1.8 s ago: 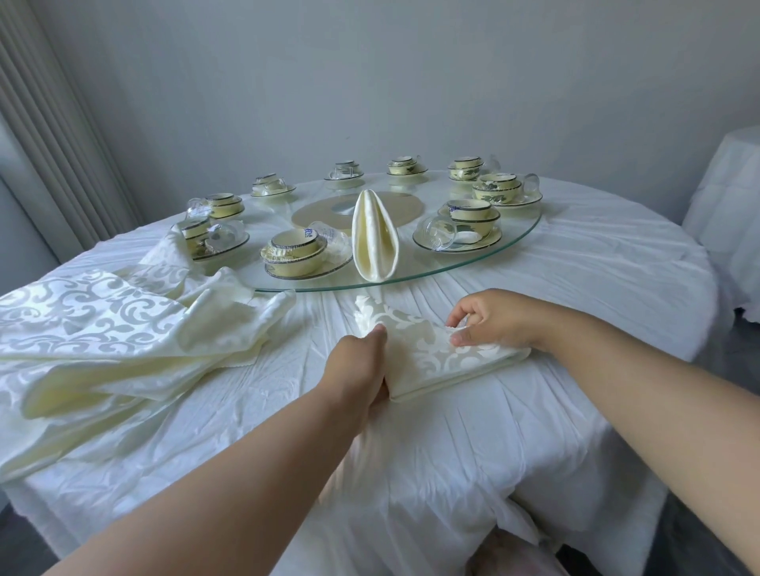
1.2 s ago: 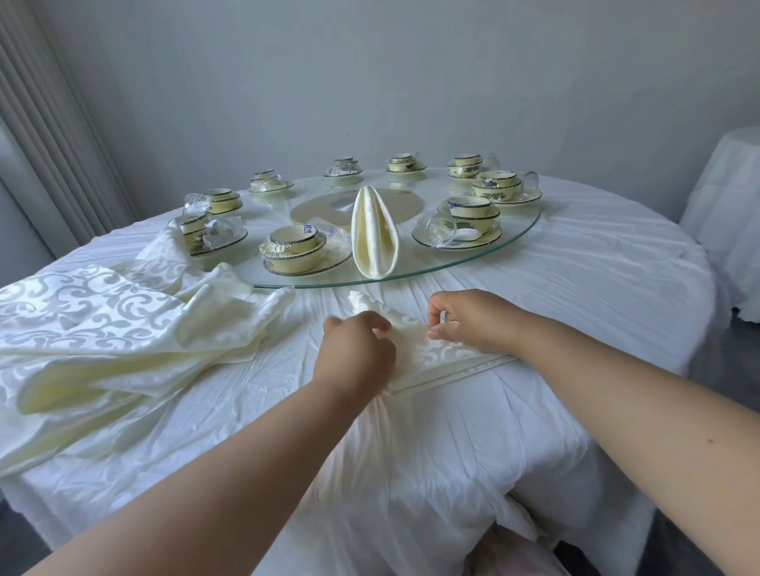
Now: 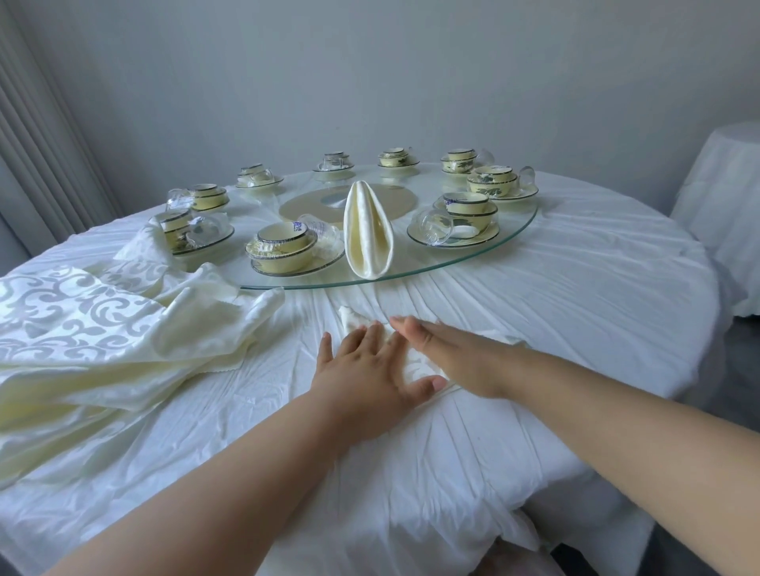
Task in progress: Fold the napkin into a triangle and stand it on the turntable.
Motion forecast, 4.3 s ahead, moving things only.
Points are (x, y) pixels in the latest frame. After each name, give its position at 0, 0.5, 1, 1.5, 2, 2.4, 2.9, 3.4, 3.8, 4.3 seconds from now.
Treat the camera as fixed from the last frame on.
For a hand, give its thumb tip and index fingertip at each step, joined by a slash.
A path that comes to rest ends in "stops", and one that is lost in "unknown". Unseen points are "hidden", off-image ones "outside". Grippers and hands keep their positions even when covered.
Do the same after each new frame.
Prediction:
cream patterned napkin: (422, 356) (427, 356) (418, 359) (416, 360) (416, 357) (414, 344) (425, 316) (451, 275) (440, 271) (433, 261)
left hand: (441, 379)/(408, 319) (439, 379)/(404, 323) (427, 373)/(380, 316) (370, 333)/(362, 306) (366, 377)/(395, 353) (358, 370)/(392, 355) (382, 300)/(370, 317) (326, 295)/(336, 287) (324, 302)/(324, 270) (276, 306)/(280, 275)
right hand: (399, 322)/(384, 317) (472, 364)/(444, 323) (420, 356)/(401, 332) (429, 373)/(394, 336) (413, 377)/(389, 348) (387, 372)/(402, 372) (414, 321)/(457, 319) (453, 251)/(491, 264) (443, 247)/(480, 262) (437, 238)/(478, 253)

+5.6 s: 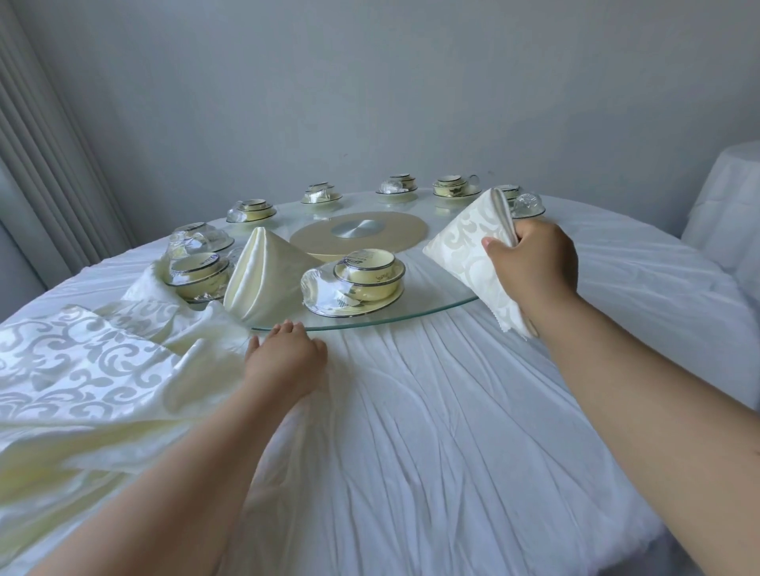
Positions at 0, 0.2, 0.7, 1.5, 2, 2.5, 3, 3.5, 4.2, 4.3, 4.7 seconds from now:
cream patterned napkin: (481, 255) (460, 255) (399, 253) (391, 270) (390, 260) (383, 263) (393, 262) (392, 269) stops
cream patterned napkin: (97, 380) (97, 380) (97, 380) (97, 380) (97, 380) (97, 380) (97, 380) (97, 380) (137, 397) (175, 403) (316, 422)
left hand: (307, 337)/(295, 335) (370, 312)/(362, 329) (393, 297)/(385, 333) (375, 298)/(385, 320) (398, 281)/(399, 280) (389, 267)/(390, 291) (392, 268)/(393, 298) (373, 261)/(371, 306) (195, 341)/(190, 383) (214, 335)/(232, 369) (215, 347)/(246, 368)
right hand: (491, 237)/(512, 258) (467, 241)/(485, 259) (406, 243)/(415, 248) (376, 255)/(402, 253) (411, 253)/(409, 272) (407, 260)/(394, 277) (416, 257)/(424, 298) (418, 239)/(411, 264) (241, 325)/(248, 310) (235, 331)/(242, 317) (372, 323)/(368, 354)

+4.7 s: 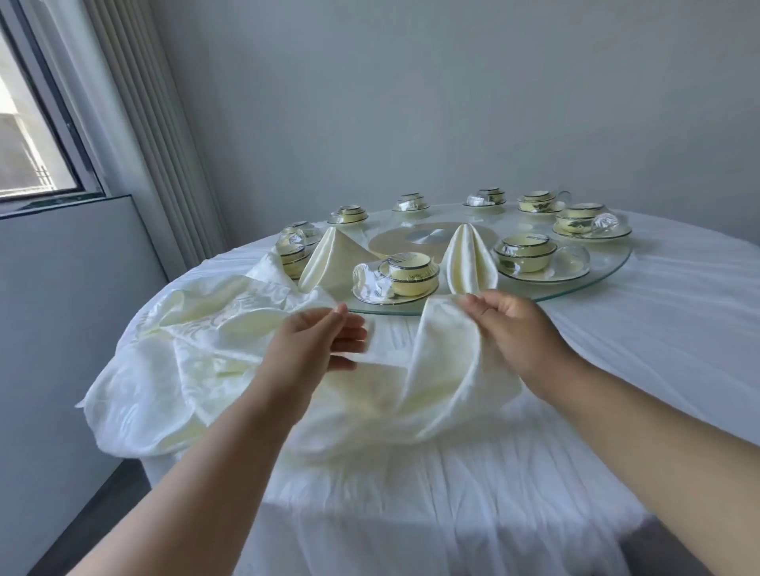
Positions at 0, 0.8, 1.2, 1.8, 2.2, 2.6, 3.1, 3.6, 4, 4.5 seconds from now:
cream patterned napkin: (404, 380) (456, 397) (485, 391) (484, 402) (502, 389) (488, 338) (502, 392) (507, 437) (494, 441) (508, 438)
left hand: (343, 306)/(363, 323) (376, 327)/(369, 348) (369, 509)/(387, 458) (378, 349)/(380, 349) (308, 311)/(369, 345) (418, 411)/(400, 344) (369, 346)/(343, 382) (365, 364)/(370, 387) (374, 372)/(354, 407) (381, 385)/(361, 423)
right hand: (460, 298)/(454, 323) (521, 353)/(549, 355) (459, 409)/(476, 385) (457, 342)/(476, 339) (460, 402)/(483, 413) (511, 325)/(497, 339) (577, 332)/(568, 347) (545, 324)/(576, 332) (541, 322)/(567, 331) (533, 316)/(554, 298)

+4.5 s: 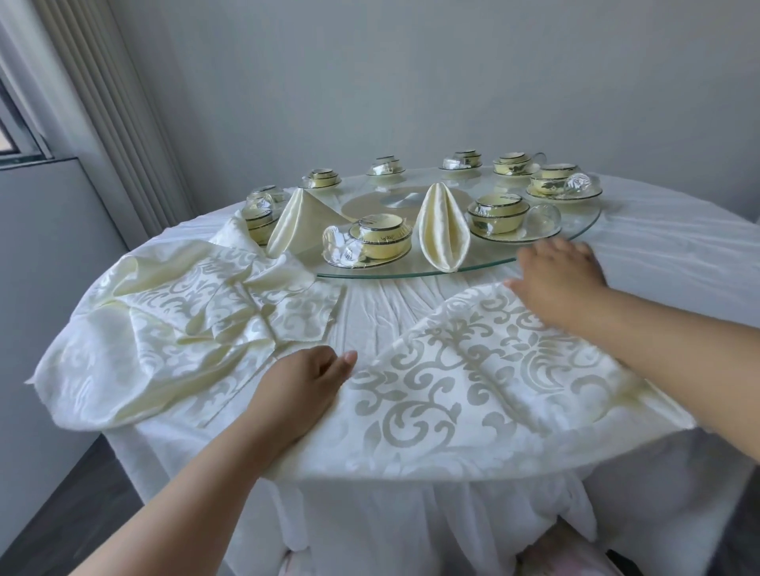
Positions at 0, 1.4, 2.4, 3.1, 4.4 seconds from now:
cream patterned napkin: (475, 392) (461, 392) (498, 360) stops
left hand: (349, 347)/(330, 385) (409, 332)/(391, 341) (558, 340)/(547, 314) (589, 372)/(563, 326) (599, 379)/(564, 325)
right hand: (504, 274)/(525, 256) (486, 293)/(511, 292) (612, 276)/(632, 286) (732, 301)/(737, 332) outside

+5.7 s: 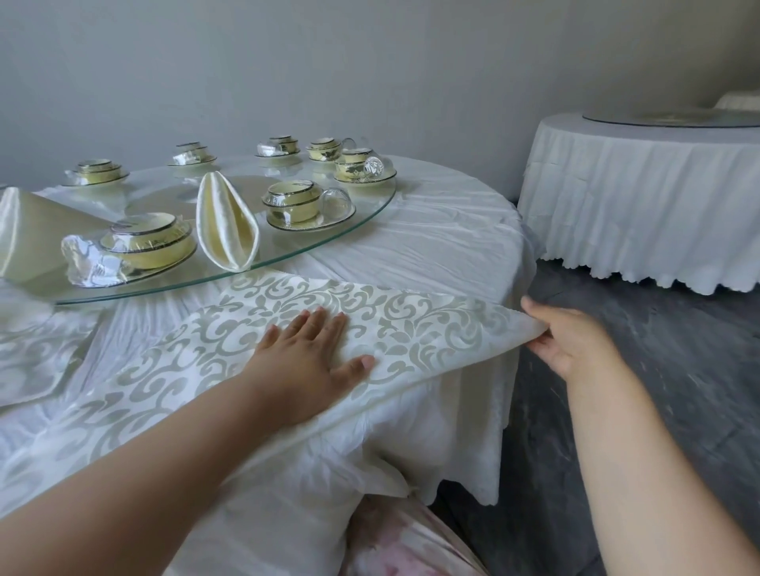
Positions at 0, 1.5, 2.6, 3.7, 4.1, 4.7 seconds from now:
cream patterned napkin: (297, 356) (202, 403) (189, 411) (298, 378) (300, 379) (281, 379)
left hand: (373, 355)/(345, 306) outside outside (205, 310)/(183, 313) (201, 306)/(176, 302) (185, 370)/(194, 336)
right hand: (521, 298)/(528, 309) outside/(16, 543) outside/(72, 449) (189, 437)/(185, 390) (134, 471)/(154, 377) (166, 502)/(161, 408)

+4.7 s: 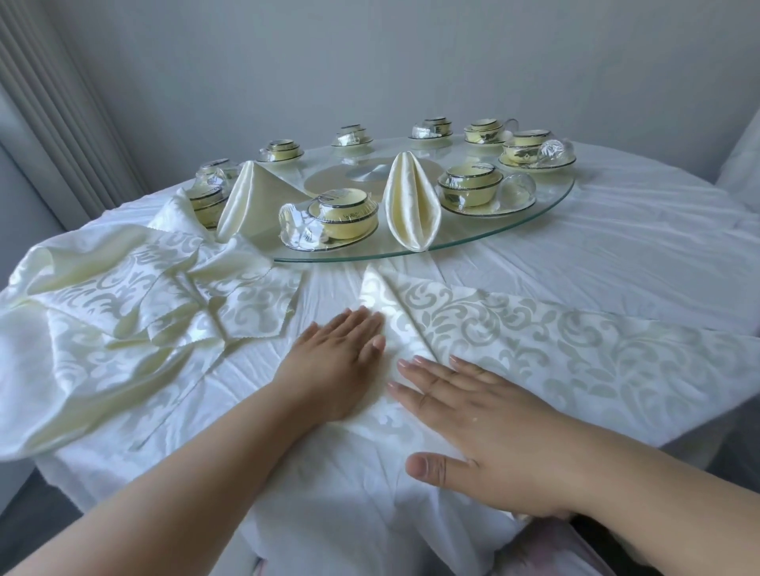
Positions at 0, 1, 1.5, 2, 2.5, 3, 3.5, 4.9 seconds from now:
cream patterned napkin: (487, 368) (483, 373) (439, 378) (432, 374) (428, 380) (435, 375) (435, 378) (426, 366)
left hand: (386, 338)/(387, 307) (508, 376)/(457, 312) (437, 287)/(473, 336) (371, 307)/(389, 308) (373, 289)/(389, 263) (393, 290)/(402, 284) (399, 301)/(398, 278) (386, 292)/(358, 285)
right hand: (411, 464)/(380, 370) (722, 345)/outside (455, 300)/(434, 281) (433, 304)/(436, 292) (418, 314)/(434, 317) (445, 394)/(419, 328) (444, 333)/(396, 317) (391, 281)/(416, 266)

